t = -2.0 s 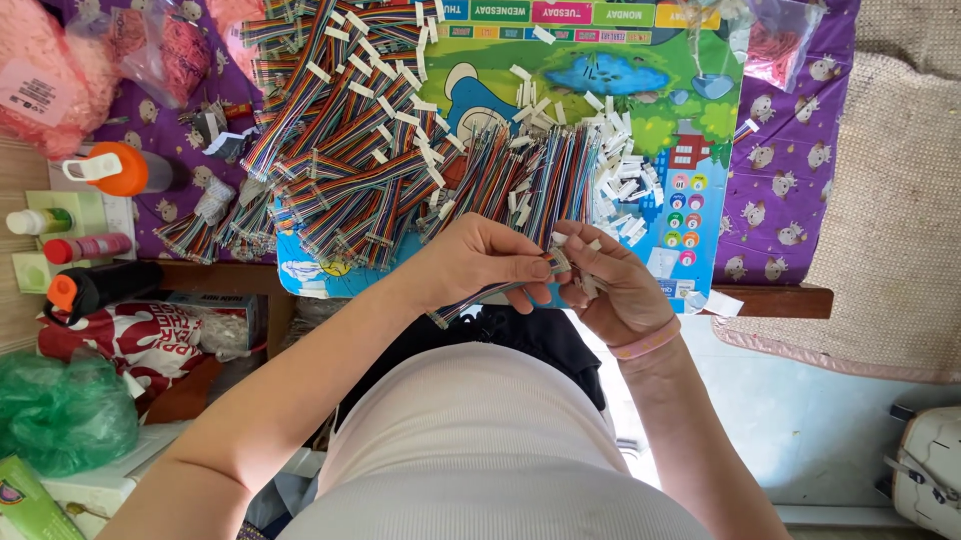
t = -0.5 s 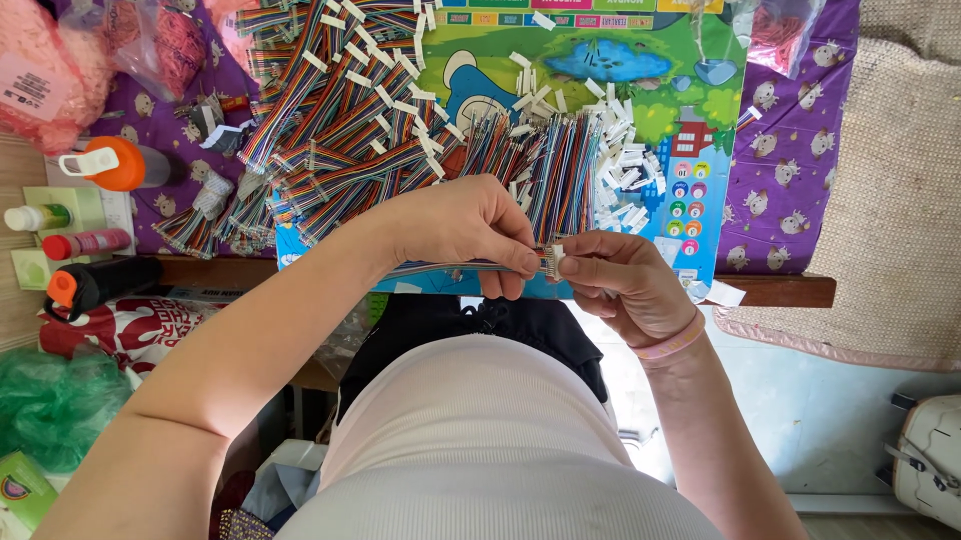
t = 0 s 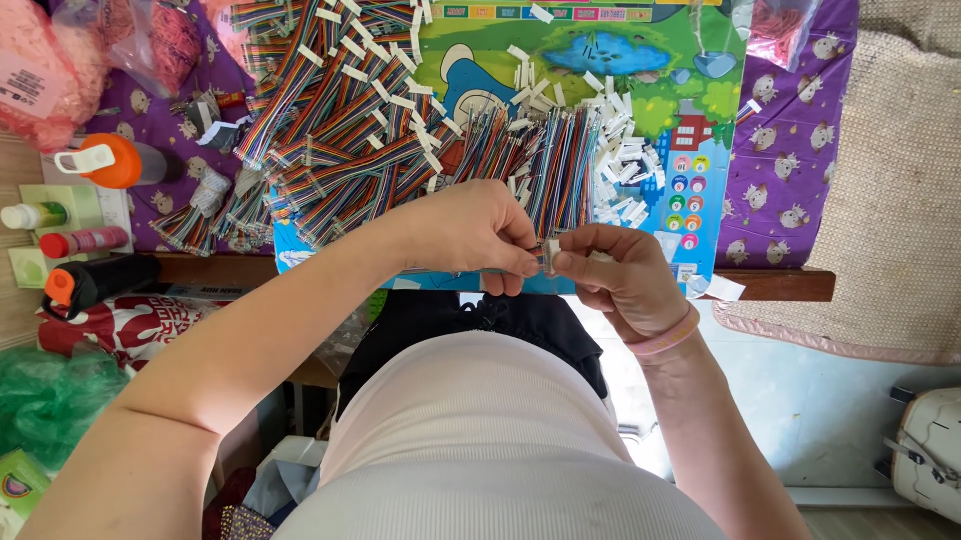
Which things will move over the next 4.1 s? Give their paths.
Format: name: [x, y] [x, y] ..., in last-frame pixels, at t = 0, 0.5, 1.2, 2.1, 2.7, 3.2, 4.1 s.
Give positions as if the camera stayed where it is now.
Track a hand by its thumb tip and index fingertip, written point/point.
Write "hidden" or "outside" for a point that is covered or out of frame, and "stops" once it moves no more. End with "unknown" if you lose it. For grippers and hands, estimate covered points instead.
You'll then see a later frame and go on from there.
rainbow ribbon cable: [471, 268] [472, 264] [470, 248] hidden hidden hidden hidden
rainbow ribbon cable: hidden hidden hidden hidden [569, 196] [526, 206] [512, 275]
left hand: [533, 269]/[540, 283] [522, 266]/[526, 288] [525, 255]/[513, 279] [487, 197]/[493, 183] [582, 225]/[576, 241] [542, 124]/[558, 129] [567, 242]/[567, 248]
right hand: [557, 265]/[552, 251] [551, 266]/[549, 256] [547, 255]/[548, 248] [588, 237]/[598, 252] [556, 264]/[561, 287] [537, 296]/[528, 296] [585, 199]/[569, 229]

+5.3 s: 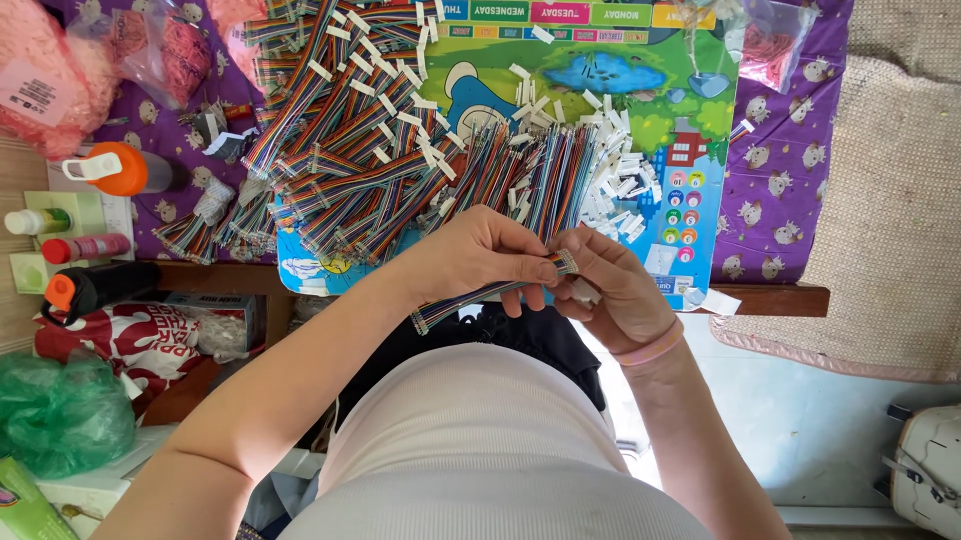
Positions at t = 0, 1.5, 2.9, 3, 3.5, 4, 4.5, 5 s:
rainbow ribbon cable: [486, 291] [460, 280] [455, 281] [455, 281] [454, 282] [457, 271] [460, 268] [460, 258]
small white plastic connector: [568, 261] [552, 268] [542, 266] [542, 264] [540, 266] [537, 265] [538, 251] [537, 247]
left hand: [553, 274]/[557, 280] [529, 282]/[530, 291] [522, 281]/[528, 289] [524, 278]/[528, 288] [523, 279]/[527, 290] [519, 268]/[513, 294] [517, 253]/[518, 282] [512, 242]/[506, 274]
right hand: [569, 241]/[553, 247] [560, 273]/[541, 257] [547, 272]/[535, 259] [545, 268]/[534, 256] [540, 274]/[536, 264] [540, 271]/[536, 262] [536, 259]/[534, 253] [534, 255]/[534, 248]

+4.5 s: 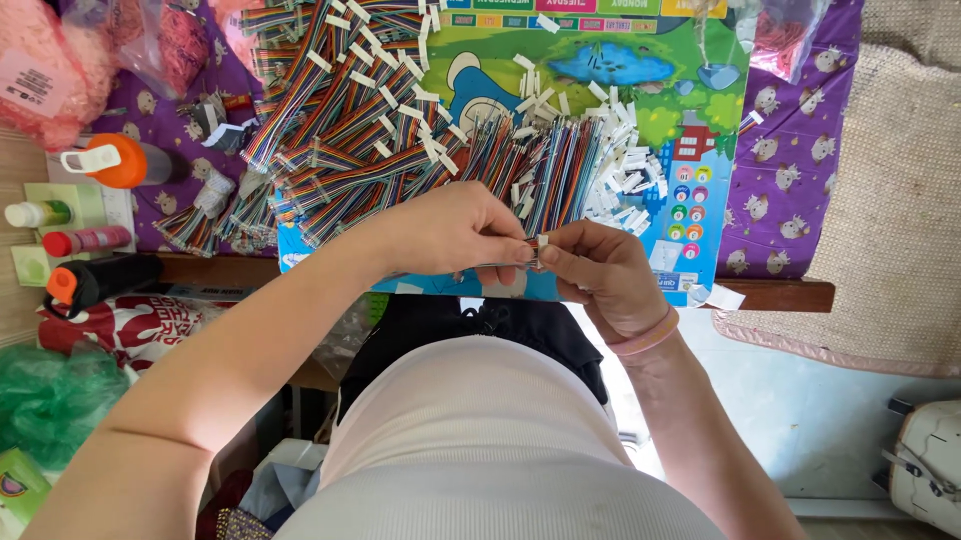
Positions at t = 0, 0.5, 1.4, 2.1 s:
rainbow ribbon cable: [463, 266] [463, 255] [454, 236] [410, 202]
left hand: [521, 251]/[522, 280] [516, 240]/[509, 272] [521, 239]/[508, 237] [408, 167]/[399, 147]
right hand: [540, 256]/[538, 250] [538, 251]/[538, 244] [548, 237]/[541, 235] [576, 226]/[577, 242]

